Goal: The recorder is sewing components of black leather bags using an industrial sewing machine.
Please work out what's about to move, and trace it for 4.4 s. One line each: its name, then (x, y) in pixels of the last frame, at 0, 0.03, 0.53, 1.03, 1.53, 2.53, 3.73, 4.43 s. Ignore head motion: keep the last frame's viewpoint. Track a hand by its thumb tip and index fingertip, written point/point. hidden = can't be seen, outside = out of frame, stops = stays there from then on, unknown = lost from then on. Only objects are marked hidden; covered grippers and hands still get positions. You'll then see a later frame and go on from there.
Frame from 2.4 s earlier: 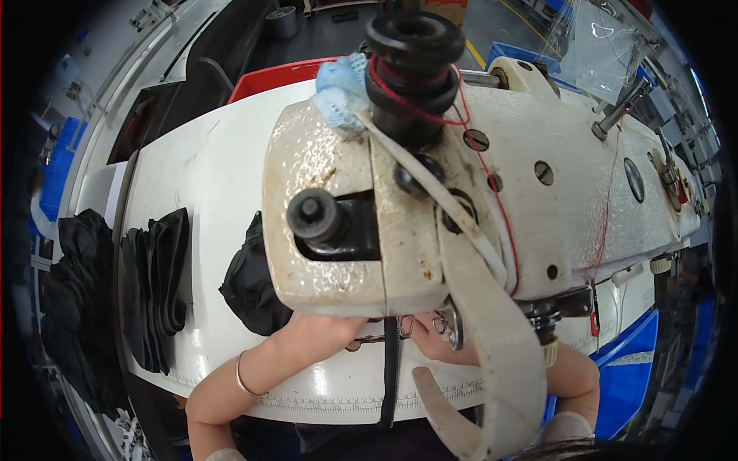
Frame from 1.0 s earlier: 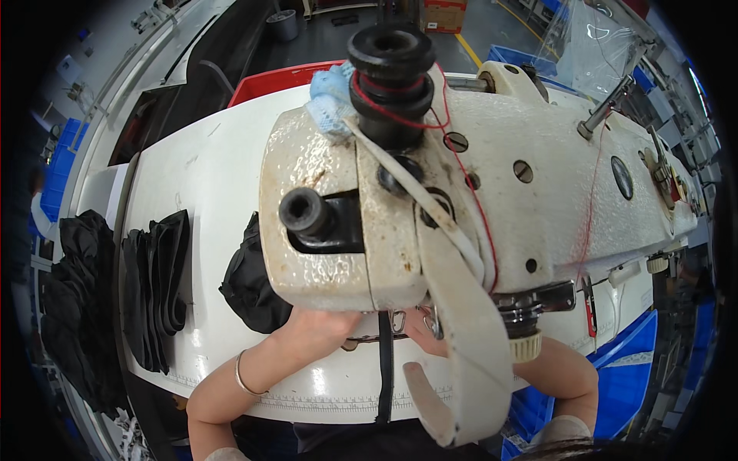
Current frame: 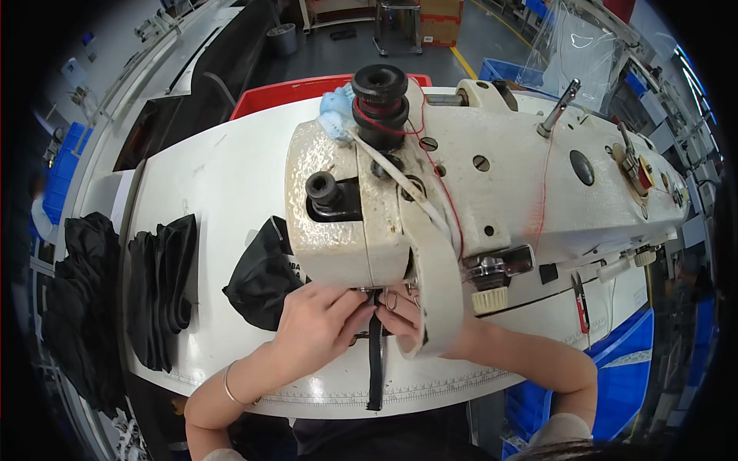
black fabric lining pouch: (265, 280) (266, 281) (270, 333) (269, 342) (276, 286) (309, 288) (329, 336) hidden
black zipper: (376, 352) (374, 351) (380, 371) (379, 376) (377, 339) (389, 330) (392, 337) hidden
left hand: (358, 312)/(361, 298) (359, 311)/(358, 296) (361, 351)/(374, 334) (362, 352)/(373, 342) (356, 317)/(357, 308) (280, 324)/(287, 303) (372, 385)/(385, 365) (336, 318)/(345, 306)
right hand: (397, 326)/(387, 315) (398, 327)/(388, 316) (415, 352)/(399, 339) (410, 355)/(394, 345) (407, 339)/(394, 325) (419, 396)/(409, 384) (427, 388)/(411, 369) (406, 335)/(398, 322)

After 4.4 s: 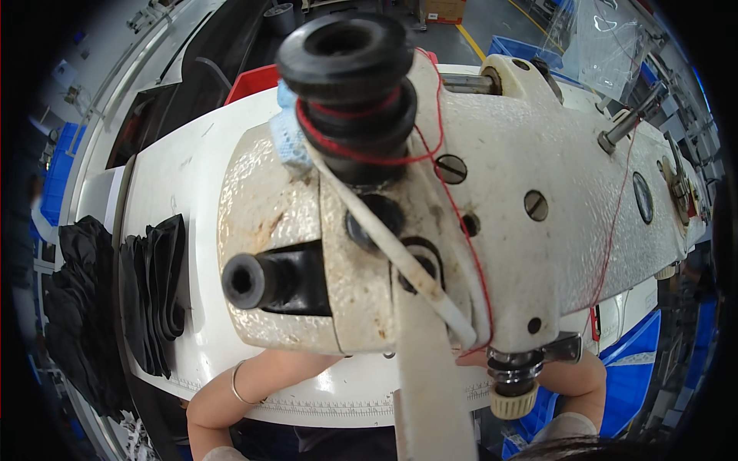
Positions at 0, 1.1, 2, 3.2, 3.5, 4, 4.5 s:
black fabric lining pouch: hidden hidden hidden (265, 308) (311, 421) (360, 431) (541, 443)
left hand: (336, 322)/(345, 311) (358, 325)/(374, 314) (360, 344)/(379, 323) (346, 343)/(346, 332) (341, 399)/(337, 383) (270, 394)/(267, 385) (327, 370)/(340, 349)
right hand: (411, 338)/(402, 324) (418, 325)/(408, 305) (429, 293)/(425, 288) (370, 376)/(374, 350) (378, 402)/(386, 391) (394, 414)/(371, 361) (563, 448)/(557, 445)

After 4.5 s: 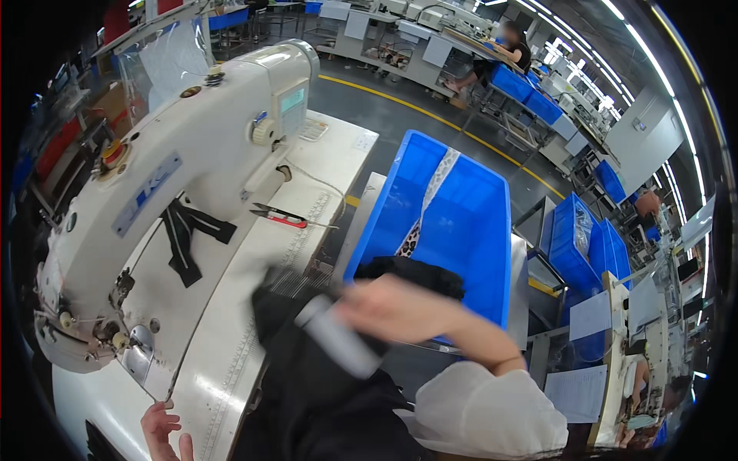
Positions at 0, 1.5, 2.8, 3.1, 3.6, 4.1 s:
black fabric lining pouch with label: hidden hidden (137, 457) (151, 439) (171, 444) (171, 446)
right hand: (340, 314)/(350, 315) (239, 409)/(216, 403) outside outside outside (415, 401)/(387, 411)

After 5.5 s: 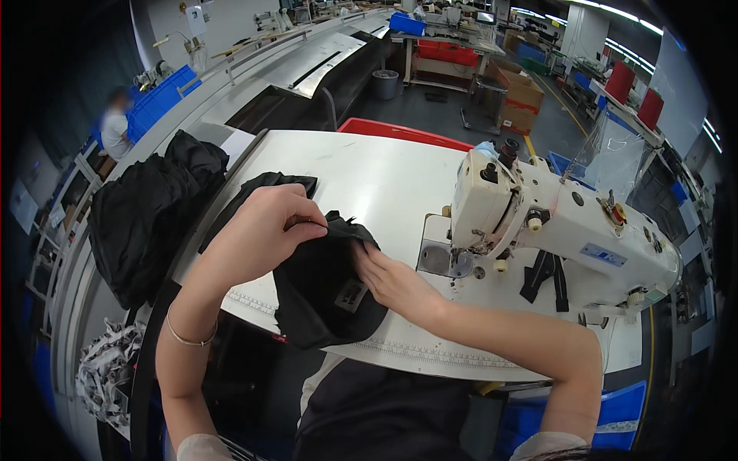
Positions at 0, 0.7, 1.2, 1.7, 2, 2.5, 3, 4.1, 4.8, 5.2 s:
black fabric lining pouch with label: (329, 282) (379, 310) (411, 292) (391, 268) (416, 276) stops
black zipper: hidden hidden hidden hidden hidden hidden hidden (542, 296) (534, 408) (425, 393)
left hand: (316, 232)/(320, 224) (422, 259)/(421, 248) (434, 240)/(444, 222) (410, 218)/(413, 209) (387, 214)/(390, 213) (495, 337)/(512, 324) (538, 252)/(541, 244) (558, 246)/(563, 238) (553, 369)/(547, 368) (405, 384)/(413, 366)
right hand: (383, 278)/(360, 255) (410, 344)/(396, 318) (436, 324)/(427, 304) (448, 320)/(438, 300) (550, 247)/(552, 236) (543, 226)/(547, 213) (551, 242)/(554, 228) (549, 253)/(555, 236) (540, 411)/(531, 399) (431, 418)/(429, 378)

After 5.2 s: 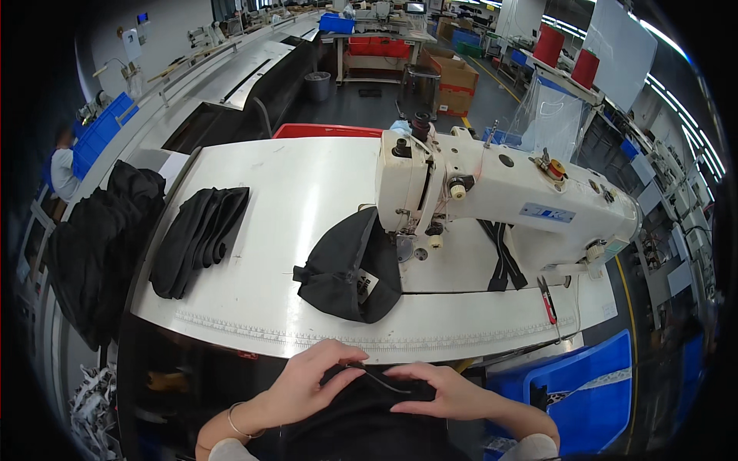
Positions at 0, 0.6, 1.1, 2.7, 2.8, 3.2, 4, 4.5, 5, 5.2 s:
black fabric lining pouch with label: (349, 270) (349, 270) (349, 270) (299, 244) (297, 245) (286, 237) (282, 241) (285, 244) (286, 246) (294, 247)
black zipper: (383, 383) (376, 371) (387, 383) (397, 324) (396, 321) (390, 331) (388, 338) (390, 337) (393, 338) (389, 327)
left hand: (359, 377)/(363, 358) (371, 382)/(369, 370) (202, 345)/(196, 333) (360, 298)/(375, 282) (355, 298)/(371, 282) (355, 299)/(368, 289) (355, 301)/(375, 286) (355, 302)/(374, 292) (361, 305)/(375, 295) (361, 301)/(375, 287)
right hand: (397, 407)/(384, 367) (384, 384)/(386, 368) (581, 354)/(573, 351) (401, 313)/(397, 291) (399, 307)/(397, 283) (393, 321)/(392, 309) (393, 321)/(391, 308) (388, 324)/(380, 305) (408, 315)/(400, 302) (399, 310)/(390, 295)

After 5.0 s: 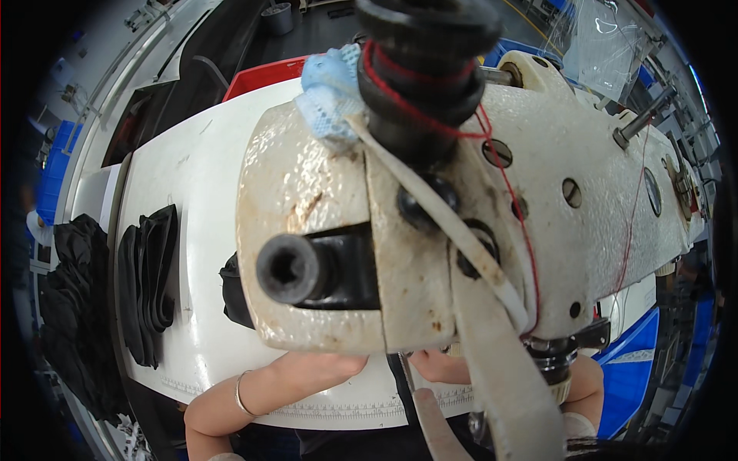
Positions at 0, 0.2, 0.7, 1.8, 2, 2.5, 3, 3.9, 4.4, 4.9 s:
black fabric lining pouch with label: (235, 293) (243, 298) (252, 273) (288, 296) (265, 298) (244, 316) (272, 350) (253, 311) (318, 310) (322, 335)
black zipper: (402, 383) (396, 377) (402, 374) (397, 378) (394, 369) hidden hidden (392, 364) (398, 376) (395, 350)
left hand: (357, 343)/(374, 325) (355, 343)/(372, 322) (359, 318)/(376, 300) (361, 342)/(354, 332) (360, 338)/(362, 322) (312, 316)/(327, 300) (351, 361)/(369, 344) (350, 325)/(366, 300) (359, 424)/(362, 412) (340, 412)/(355, 401)
right hand: (421, 339)/(409, 326) (408, 344)/(394, 327) (404, 324)/(396, 313) (414, 325)/(396, 311) (406, 325)/(391, 313) (420, 337)/(418, 335) (418, 366)/(423, 359) (412, 336)/(393, 323) (407, 431)/(390, 395) (422, 425)/(404, 409)

